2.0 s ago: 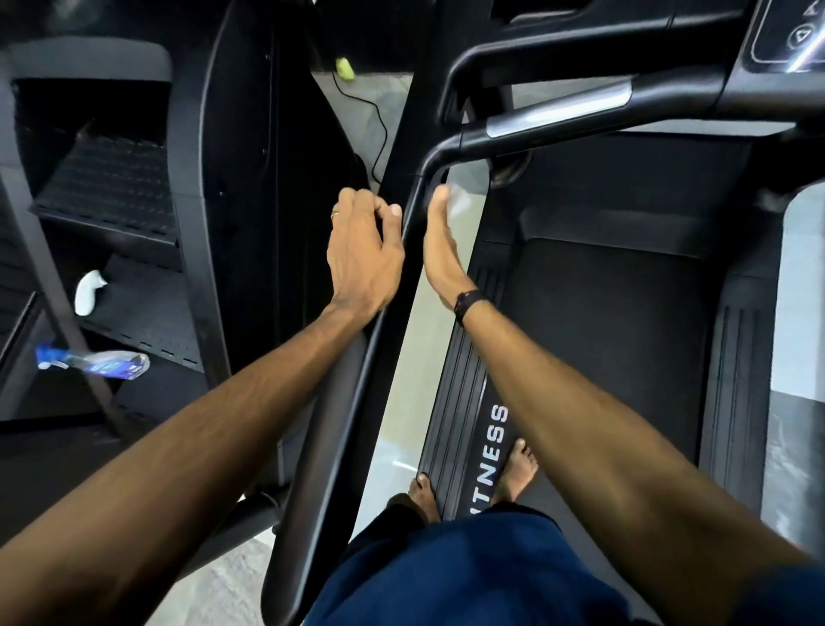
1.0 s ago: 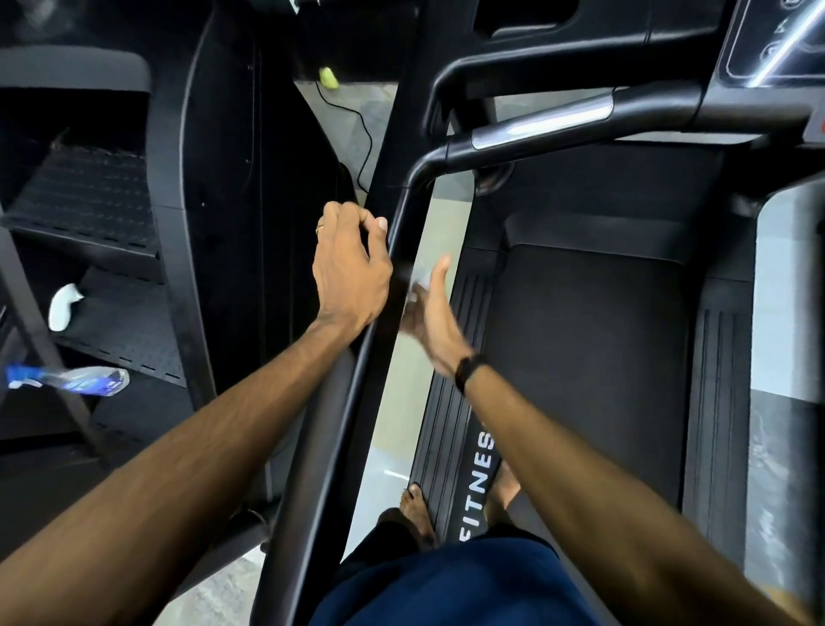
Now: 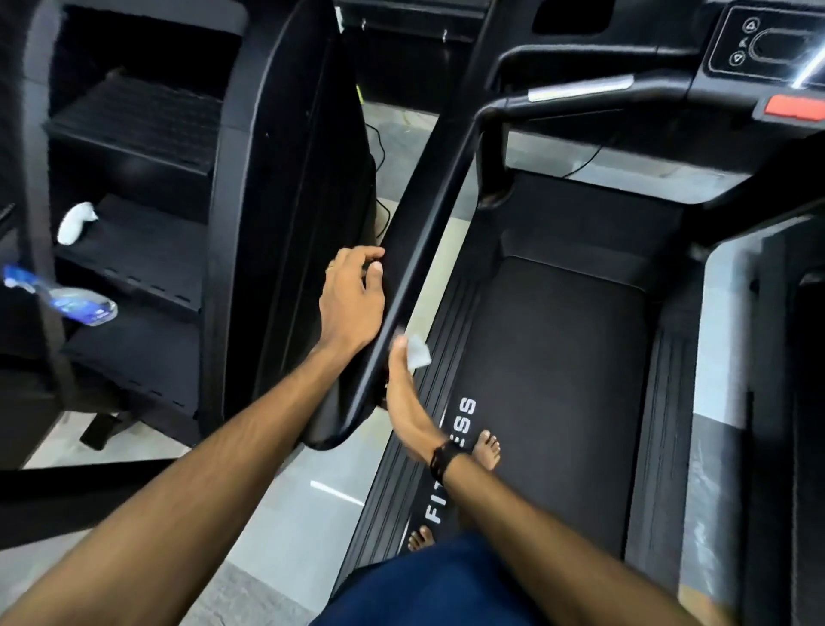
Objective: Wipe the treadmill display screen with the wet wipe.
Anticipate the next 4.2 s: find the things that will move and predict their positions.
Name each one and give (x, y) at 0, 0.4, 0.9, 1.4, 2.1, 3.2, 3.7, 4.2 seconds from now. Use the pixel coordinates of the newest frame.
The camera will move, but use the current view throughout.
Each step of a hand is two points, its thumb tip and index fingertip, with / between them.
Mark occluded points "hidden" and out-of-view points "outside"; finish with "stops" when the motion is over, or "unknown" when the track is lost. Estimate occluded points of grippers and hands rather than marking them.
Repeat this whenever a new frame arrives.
white wet wipe: (416, 352) (390, 383) (388, 382) (644, 234) (766, 70) outside outside outside
left hand: (372, 263)/(380, 253) (324, 359)/(340, 336) (368, 358)/(381, 362) (657, 220)/(651, 187) (769, 49)/(810, 15) outside outside outside
right hand: (386, 341)/(380, 338) (335, 387)/(356, 379) (395, 378)/(393, 376) (652, 232)/(651, 203) (763, 67)/(747, 56) outside outside outside

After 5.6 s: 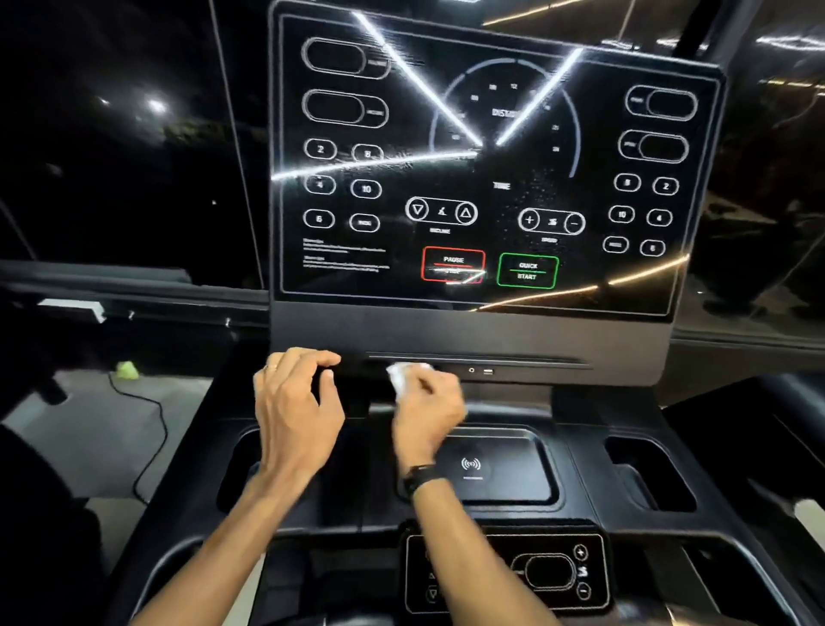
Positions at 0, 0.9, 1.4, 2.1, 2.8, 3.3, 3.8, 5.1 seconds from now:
white wet wipe: (404, 377) (304, 346) (295, 367) (305, 355) (415, 321) (529, 347) (552, 332) (617, 354)
left hand: (323, 377)/(334, 364) (243, 392)/(251, 378) (238, 383)/(247, 372) (262, 383)/(260, 361) (319, 390)/(320, 371) (319, 388)/(324, 370) (384, 373)/(386, 345) (486, 365)/(481, 375)
right hand: (410, 378)/(409, 373) (313, 408)/(308, 353) (306, 430)/(300, 374) (316, 395)/(322, 341) (399, 363)/(410, 320) (543, 346)/(550, 334) (530, 356)/(535, 339) (602, 355)/(600, 354)

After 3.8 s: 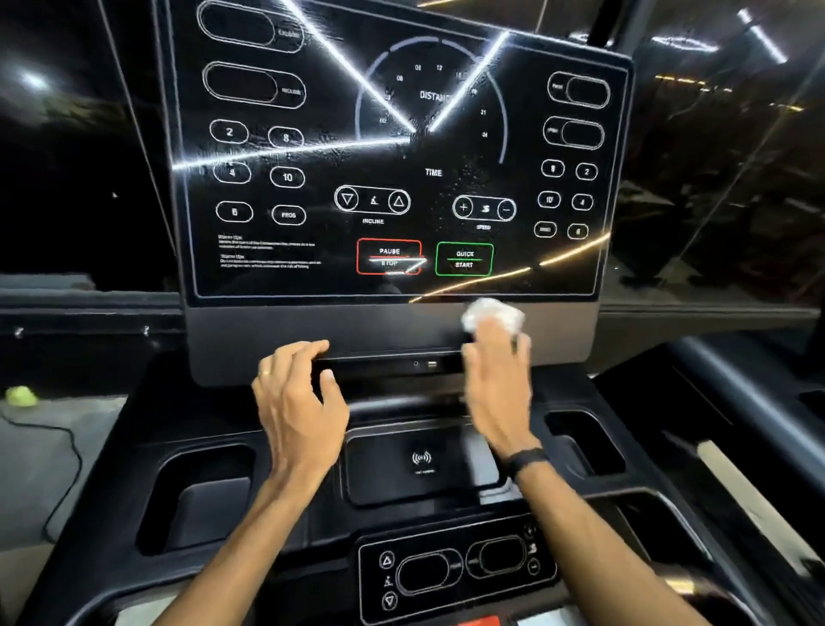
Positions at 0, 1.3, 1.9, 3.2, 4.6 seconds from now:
white wet wipe: (492, 318) (552, 334) (537, 330) (485, 351) (237, 388)
left hand: (324, 376)/(324, 346) (431, 356)/(426, 367) (435, 362)/(428, 367) (404, 362)/(410, 358) (212, 422)/(203, 334)
right hand: (473, 344)/(477, 326) (540, 336)/(537, 335) (543, 353)/(530, 334) (501, 358)/(494, 353) (270, 400)/(259, 395)

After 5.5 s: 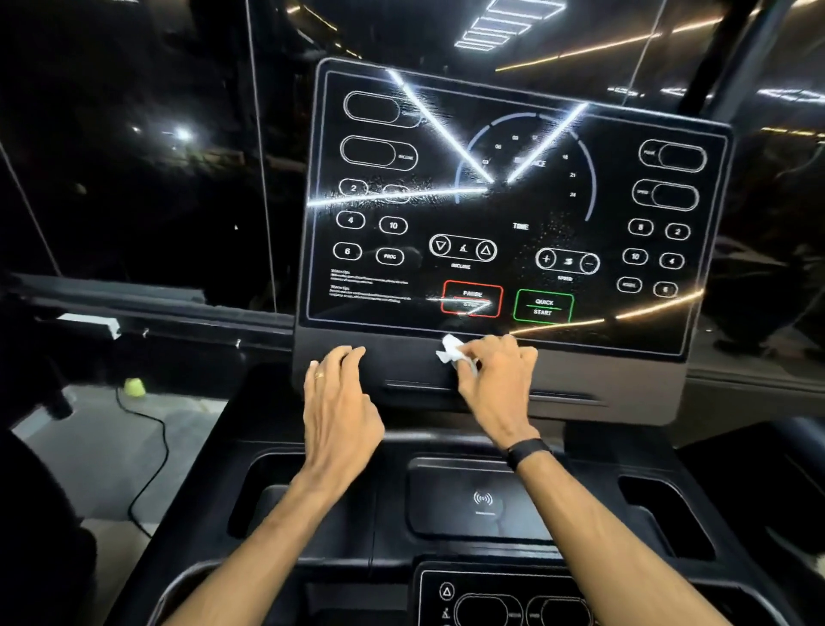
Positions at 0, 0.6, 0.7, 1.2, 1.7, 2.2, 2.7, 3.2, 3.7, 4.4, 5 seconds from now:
white wet wipe: (454, 351) (661, 369) (665, 368) (459, 340) (304, 331) (321, 284) (306, 268) (289, 314) (322, 312) (355, 284) (361, 303)
left hand: (361, 410)/(363, 360) (427, 406)/(433, 396) (427, 405)/(434, 395) (427, 401)/(432, 393) (324, 398)/(330, 398) (325, 375)/(278, 333) (358, 369)/(294, 326) (357, 364)/(289, 328) (354, 365)/(266, 322) (261, 291)/(259, 297) (263, 292)/(277, 303)
right hand: (471, 367)/(466, 359) (658, 370)/(660, 372) (664, 370)/(665, 373) (465, 358)/(462, 358) (340, 361)/(328, 352) (341, 309)/(332, 305) (327, 279)/(316, 282) (311, 317)/(304, 322) (345, 314)/(342, 316) (375, 304)/(362, 306) (392, 286)/(382, 290)

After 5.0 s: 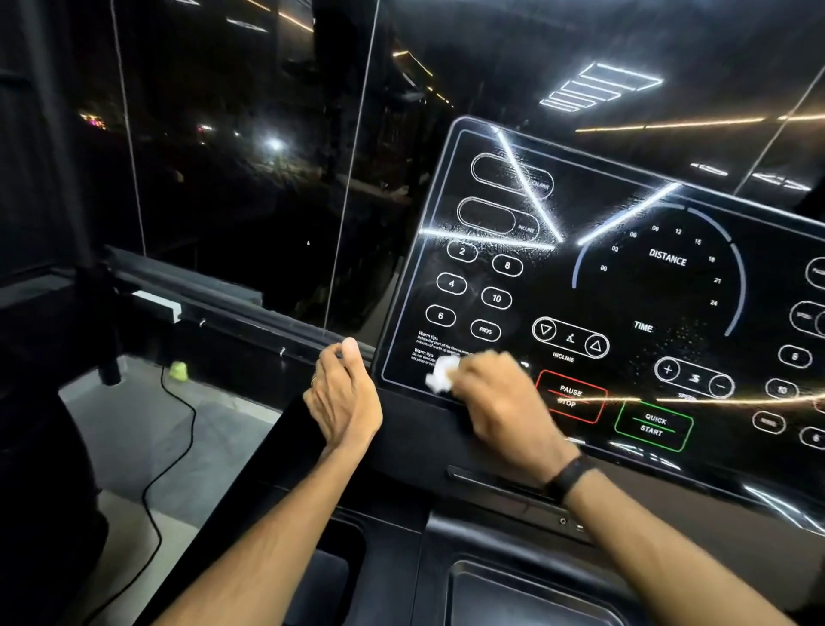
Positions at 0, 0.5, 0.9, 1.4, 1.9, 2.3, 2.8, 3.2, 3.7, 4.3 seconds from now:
white wet wipe: (442, 374) (438, 309) (396, 340) (378, 351) (411, 280) (396, 267) (410, 227) (430, 198) (557, 137) (450, 269)
left hand: (343, 342)/(349, 350) (343, 343)/(353, 356) (344, 343)/(355, 354) (342, 344)/(354, 354) (353, 310)/(364, 322) (354, 316)/(356, 313) (360, 319)/(358, 312) (367, 321)/(355, 308) (402, 329)/(360, 300) (404, 332)/(363, 301)
right hand: (481, 364)/(469, 366) (463, 316)/(451, 317) (421, 342)/(412, 344) (415, 337)/(405, 340) (444, 288)/(436, 295) (424, 272)/(414, 280) (451, 209)/(434, 218) (475, 184)/(465, 193) (571, 145)/(563, 156) (479, 276)/(462, 277)

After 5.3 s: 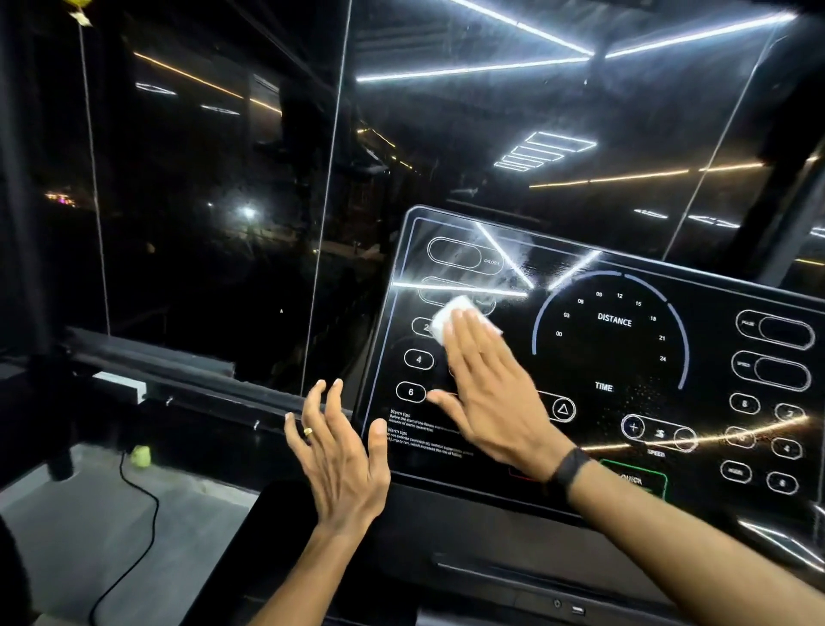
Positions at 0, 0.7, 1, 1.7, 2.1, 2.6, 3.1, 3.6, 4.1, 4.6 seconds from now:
white wet wipe: (456, 319) (463, 227) (455, 232) (408, 351) (448, 370) (482, 375) (446, 453) (425, 478) (398, 459) (383, 441)
left hand: (372, 412)/(330, 383) (366, 409)/(323, 384) (365, 407)/(324, 385) (367, 410)/(325, 384) (370, 410)/(327, 383) (374, 411)/(331, 384) (376, 413)/(332, 384) (370, 414)/(331, 385) (351, 413)/(324, 388) (341, 414)/(323, 394)
right hand: (432, 385)/(456, 321) (416, 297)/(446, 246) (430, 286)/(455, 233) (426, 404)/(423, 331) (453, 441)/(453, 367) (470, 455)/(474, 382) (452, 527)/(444, 453) (439, 554)/(419, 485) (410, 518)/(389, 461) (379, 518)/(360, 461)

